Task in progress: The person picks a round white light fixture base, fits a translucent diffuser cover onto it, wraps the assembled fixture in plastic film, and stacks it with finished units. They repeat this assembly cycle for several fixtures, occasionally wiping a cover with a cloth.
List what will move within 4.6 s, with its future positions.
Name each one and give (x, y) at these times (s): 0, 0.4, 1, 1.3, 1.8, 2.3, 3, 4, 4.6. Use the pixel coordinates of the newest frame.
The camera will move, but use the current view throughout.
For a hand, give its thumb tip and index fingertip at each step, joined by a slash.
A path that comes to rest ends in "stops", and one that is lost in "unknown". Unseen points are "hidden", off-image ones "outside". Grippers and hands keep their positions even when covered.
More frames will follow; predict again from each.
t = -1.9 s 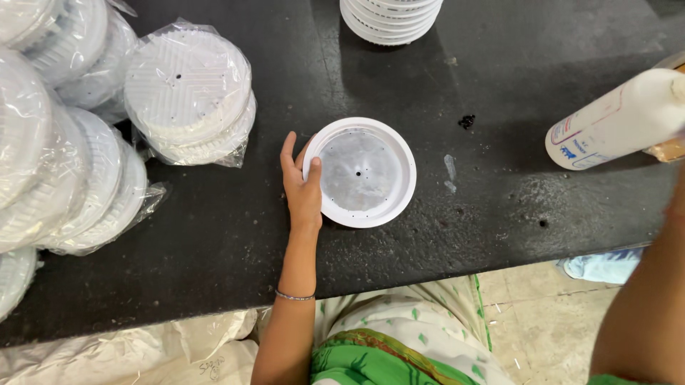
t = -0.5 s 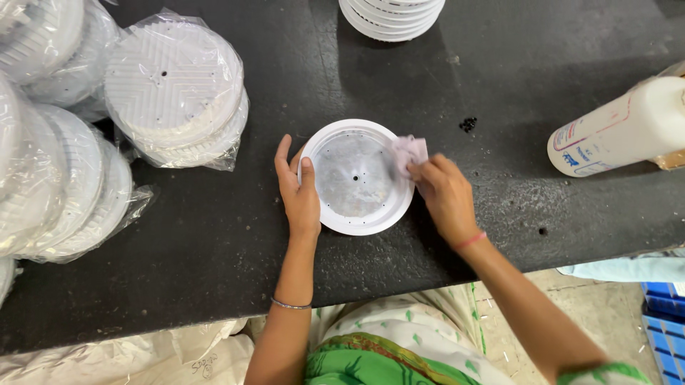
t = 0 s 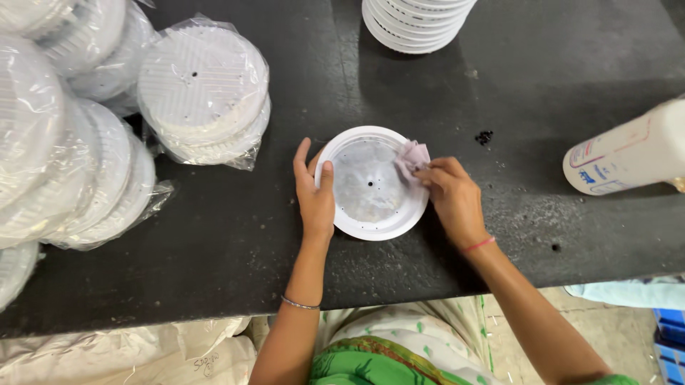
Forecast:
pale pink cloth: (413, 161) (345, 128) (419, 168) (413, 149) (426, 168) (423, 160) (470, 191) (425, 165) (424, 152)
right hand: (430, 183)/(417, 174) (367, 139)/(360, 137) (429, 188)/(425, 183) (424, 169)/(422, 166) (432, 186)/(426, 177) (434, 185)/(426, 175) (479, 188)/(475, 182) (428, 178)/(431, 177) (428, 165)/(430, 165)

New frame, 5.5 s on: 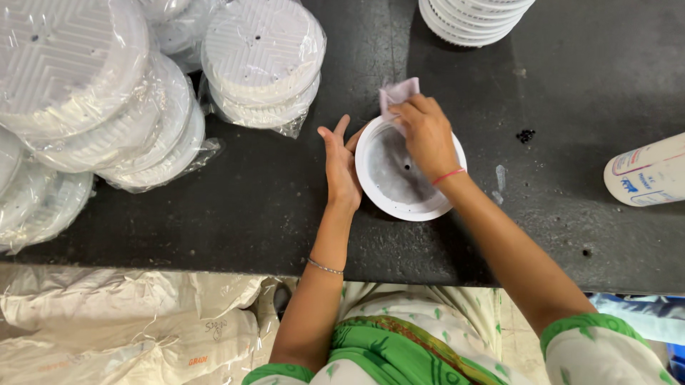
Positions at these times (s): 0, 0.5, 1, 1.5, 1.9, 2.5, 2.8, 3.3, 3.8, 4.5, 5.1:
pale pink cloth: (398, 101) (401, 201) (475, 146) (481, 159) (477, 172) (610, 179) (615, 176) (628, 161) (595, 185) stops
white plastic bottle: (649, 172) (649, 172) (649, 172) (649, 172) (649, 172) (649, 172) (649, 172) (649, 172) (649, 172) (682, 157) (667, 160)
left hand: (317, 133)/(347, 117) (348, 130)/(347, 118) (363, 138)/(342, 119) (361, 137)/(344, 119) (359, 138)/(340, 119) (359, 136)/(337, 119) (366, 141)/(339, 113) (367, 142)/(339, 113) (361, 139)/(337, 117) (351, 134)/(344, 115) (349, 133)/(345, 115)
right hand: (399, 125)/(390, 112) (427, 236)/(401, 224) (473, 174)/(462, 162) (470, 183)/(463, 172) (465, 194)/(459, 183) (598, 186)/(599, 174) (598, 190)/(597, 176) (591, 185)/(593, 169) (639, 179)/outside (659, 165)/outside (527, 136)/(528, 128)

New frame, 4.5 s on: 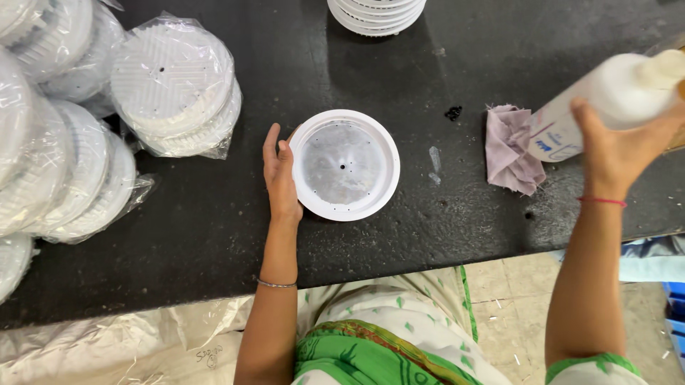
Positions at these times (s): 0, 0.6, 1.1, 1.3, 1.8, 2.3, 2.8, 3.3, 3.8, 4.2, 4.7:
round white light fixture with translucent cover: (342, 166) (345, 166) (346, 163) (361, 167) (285, 215) (329, 192) (344, 175) outside outside outside outside
white plastic bottle: (603, 105) (622, 96) stops
left hand: (281, 143)/(277, 125) (278, 143)/(278, 125) (300, 140)/(280, 108) (326, 149)/(310, 104) (222, 199)/(237, 167) (283, 171)/(262, 141) (285, 178)/(248, 129) (289, 167)/(276, 144) (291, 165)/(283, 145) stops
right hand: (583, 117)/(669, 83) (458, 111)/(457, 104) (454, 117)/(457, 114) (453, 118)/(455, 114) (457, 119)/(462, 118) (455, 118)/(461, 112) (388, 153)/(376, 144) outside outside outside outside

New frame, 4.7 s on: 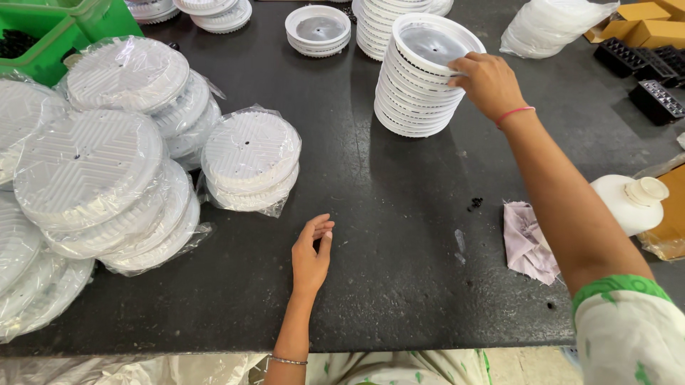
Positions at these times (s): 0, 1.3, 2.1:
round white light fixture with translucent cover: (438, 44) (372, 28) hidden
tall stack of round white light fixtures: (420, 86) (364, 68) hidden
left hand: (328, 232)/(327, 216) (351, 239)/(340, 217) (334, 232)/(330, 218)
right hand: (451, 83)/(452, 69) (398, 63)/(397, 73) (372, 161)/(357, 160)

